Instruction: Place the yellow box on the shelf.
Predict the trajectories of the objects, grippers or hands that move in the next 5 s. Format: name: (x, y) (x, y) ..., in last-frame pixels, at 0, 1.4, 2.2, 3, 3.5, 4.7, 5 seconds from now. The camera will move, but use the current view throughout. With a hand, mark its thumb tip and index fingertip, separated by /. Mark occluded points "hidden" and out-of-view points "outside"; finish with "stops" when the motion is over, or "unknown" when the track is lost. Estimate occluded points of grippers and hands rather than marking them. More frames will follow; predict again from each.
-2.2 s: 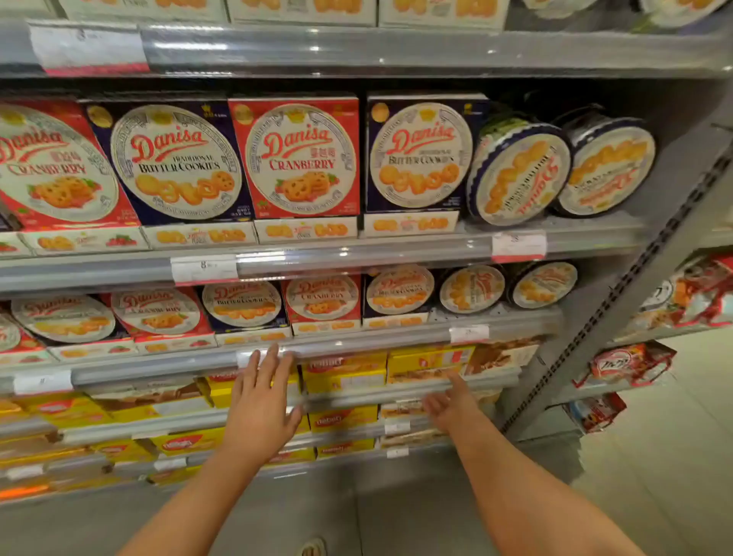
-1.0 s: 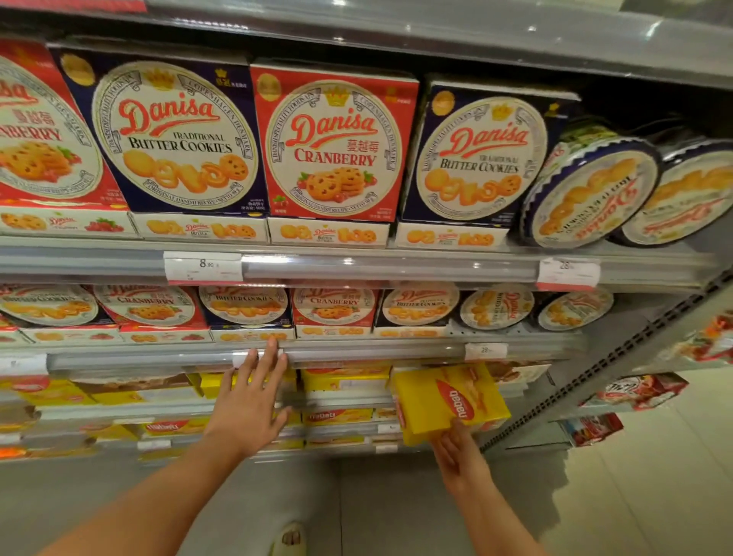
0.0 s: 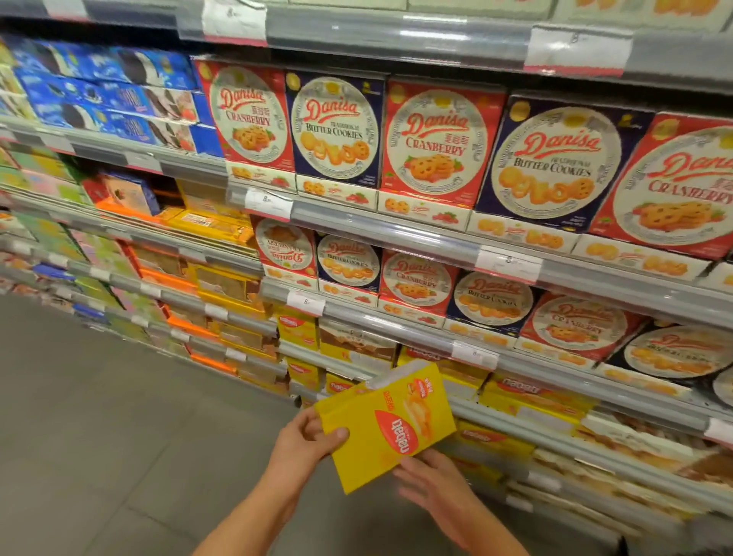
yellow Nabati box: (386, 424) (208, 385) (316, 399) (483, 421) (500, 435) (511, 448) (509, 442)
white and brown wafer box: (357, 346) (343, 340) (462, 450) (649, 440) (637, 437) (626, 438) (626, 438)
left hand: (346, 440)/(336, 421) (178, 410)/(154, 388) (287, 414)/(274, 384) (454, 442)/(433, 399) (470, 452)/(444, 406) (481, 460)/(464, 407) (483, 455)/(458, 407)
right hand: (394, 460)/(397, 449) (366, 354)/(364, 342) (484, 483)/(495, 452) (722, 491)/(714, 450) (700, 486)/(695, 449) (688, 462)/(679, 457) (683, 475)/(697, 442)

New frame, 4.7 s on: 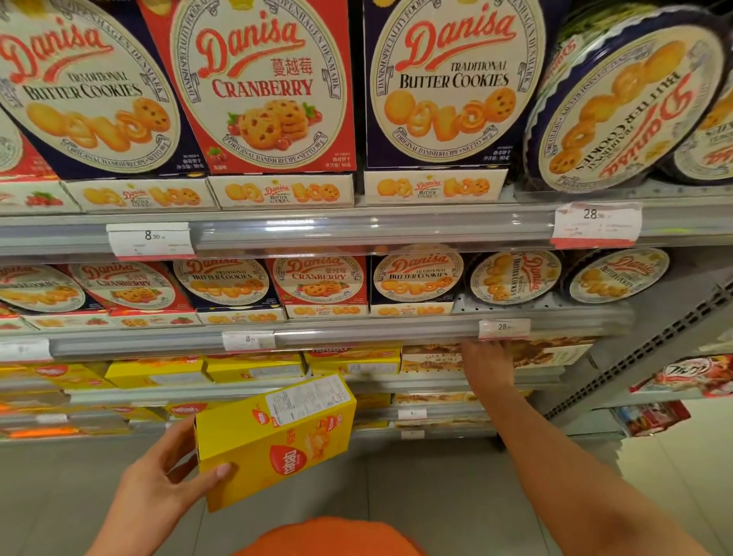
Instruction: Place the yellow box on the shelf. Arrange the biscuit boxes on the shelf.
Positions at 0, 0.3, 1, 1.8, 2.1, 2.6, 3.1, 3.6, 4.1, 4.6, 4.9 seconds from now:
yellow Nabati box: (276, 440) (274, 438) (223, 440) (155, 387) (164, 374) (166, 373) (165, 372) (179, 368) stops
white and brown wafer box: (441, 359) (440, 360) (458, 360) stops
red Danisa cranberry box: (320, 281) (320, 281) (320, 281) (320, 281) (320, 281) (320, 281) (320, 281) (320, 281) (320, 281) (320, 281) (305, 286)
left hand: (229, 476)/(212, 417) (222, 472)/(208, 419) (129, 474)/(120, 429) (53, 401)/(50, 390) (56, 395)/(48, 367) (61, 391)/(51, 360) (68, 383)/(61, 356) (53, 383)/(54, 361) (23, 344)/(36, 315) (49, 305)/(32, 250) (53, 295)/(30, 243)
right hand: (481, 366)/(474, 363) (476, 381)/(483, 345) (233, 431)/(243, 407) (114, 396)/(139, 372) (131, 389)/(144, 362) (138, 387)/(131, 357) (138, 385)/(142, 351) (141, 389)/(138, 366) (221, 338)/(223, 309) (309, 300)/(322, 272) (312, 290)/(320, 263)

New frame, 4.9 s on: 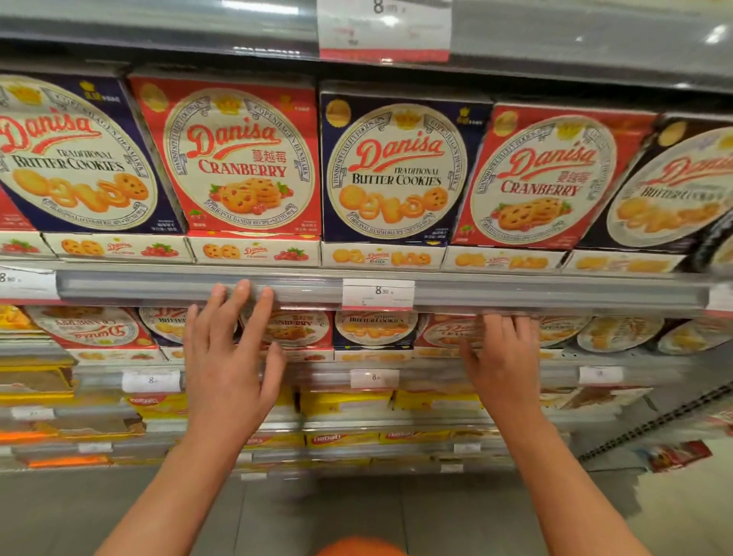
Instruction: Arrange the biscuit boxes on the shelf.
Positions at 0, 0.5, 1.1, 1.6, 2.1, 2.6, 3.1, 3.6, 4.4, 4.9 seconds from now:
red Danisa cranberry box: (452, 332) (460, 356) (351, 395) (318, 405) (183, 356) (139, 344) (154, 333) (173, 329) (189, 328) (189, 328)
navy Danisa butter cookies box: (166, 326) (166, 326) (197, 327) (187, 348) (95, 443) (39, 458) (26, 453) (58, 446) (283, 437) (486, 373)
left hand: (272, 338)/(262, 290) (271, 343)/(263, 289) (190, 353)/(174, 309) (171, 379)/(162, 332) (92, 472)/(74, 431) (35, 499)/(19, 451) (25, 490)/(11, 443) (53, 489)/(42, 438) (286, 480)/(285, 422) (355, 368)/(339, 299)
right hand: (472, 338)/(486, 315) (480, 373)/(485, 336) (375, 419)/(380, 367) (330, 427)/(343, 377) (182, 374)/(190, 333) (140, 343)/(146, 313) (167, 332)/(168, 310) (193, 331)/(194, 327) (309, 458)/(299, 420) (524, 403)/(521, 360)

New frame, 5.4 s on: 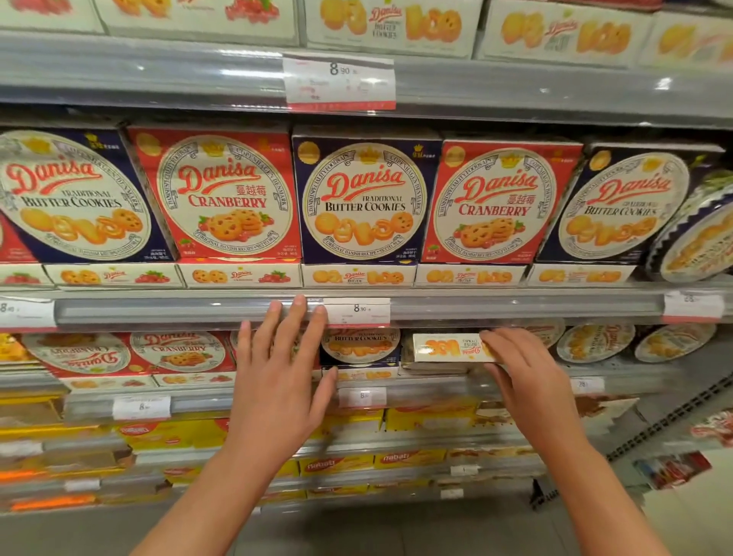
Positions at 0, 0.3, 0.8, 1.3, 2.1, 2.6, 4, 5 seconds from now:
red Danisa cranberry box: (499, 203) (499, 203) (499, 203) (499, 203) (499, 203) (492, 212) (329, 249) (42, 212)
navy Danisa butter cookies box: (71, 197) (71, 197) (71, 197) (71, 197) (71, 197) (71, 197) (71, 208) outside
left hand: (330, 368)/(314, 313) (330, 369)/(315, 312) (330, 370)/(315, 312) (330, 368)/(314, 311) (334, 363)/(315, 318) (334, 363)/(317, 317) (42, 229)/outside outside
right hand: (492, 368)/(488, 336) (487, 357)/(486, 332) (454, 342)/(475, 347) (463, 346)/(481, 341) (490, 216)/(518, 147) (511, 217)/(541, 163) (295, 252)/(330, 172) outside

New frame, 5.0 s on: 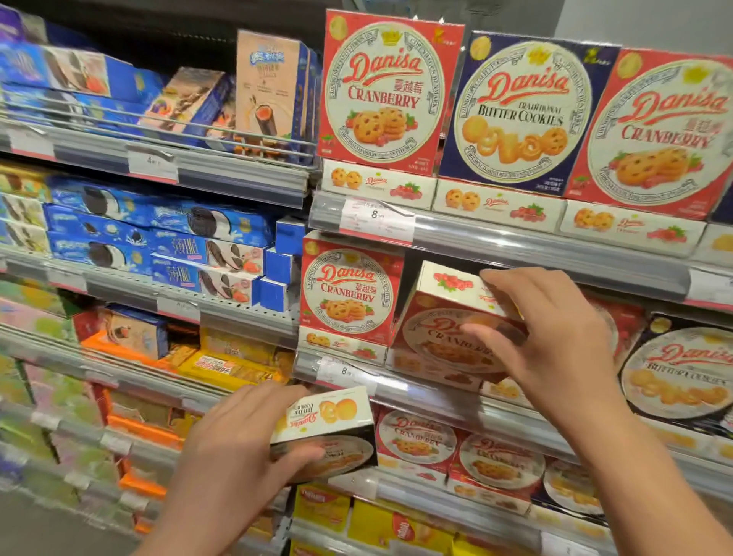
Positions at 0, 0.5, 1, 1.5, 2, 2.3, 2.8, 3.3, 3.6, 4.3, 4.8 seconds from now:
red Danisa cranberry box: (458, 327) (438, 325) (440, 314) (441, 313) (458, 315) stops
navy Danisa butter cookies box: (324, 436) (320, 439) (330, 441) (363, 448) (541, 505) (659, 526) outside outside outside outside outside
left hand: (321, 450)/(308, 397) (315, 464)/(303, 399) (324, 469)/(312, 403) (359, 479)/(351, 412) (532, 547)/(524, 451) (613, 538)/(616, 483) outside (644, 507)/(592, 452) (635, 504)/(592, 451) (639, 502)/(594, 450) (718, 459)/(674, 414)
right hand: (468, 329)/(488, 277) (445, 323)/(461, 280) (454, 335)/(468, 266) (464, 330)/(477, 277) (569, 530)/(550, 460) (705, 555)/(691, 486) outside outside outside outside outside

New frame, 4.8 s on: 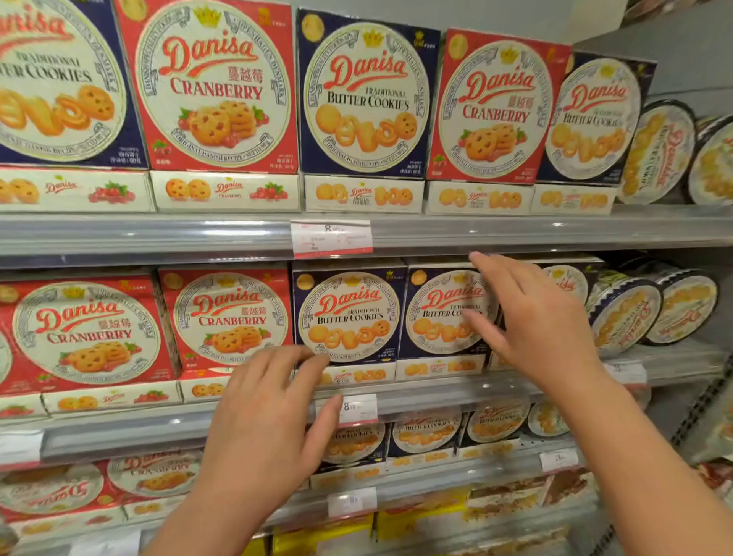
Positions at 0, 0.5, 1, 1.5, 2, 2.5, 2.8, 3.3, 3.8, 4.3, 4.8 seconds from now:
red Danisa cranberry box: (496, 109) (496, 109) (495, 114) (504, 105) (297, 153) (253, 79) outside outside outside (2, 66) outside
navy Danisa butter cookies box: (52, 80) (52, 80) (52, 80) (52, 80) (52, 80) (19, 76) outside outside outside outside outside
left hand: (335, 397)/(322, 363) (324, 274)/(309, 233) (323, 266)/(314, 242) (321, 279)/(317, 253) (0, 4)/outside outside outside outside outside outside outside
right hand: (467, 311)/(479, 255) (529, 135)/(540, 96) (495, 92)/(518, 30) (523, 48)/outside (285, 79)/(260, 5) outside outside outside outside outside outside

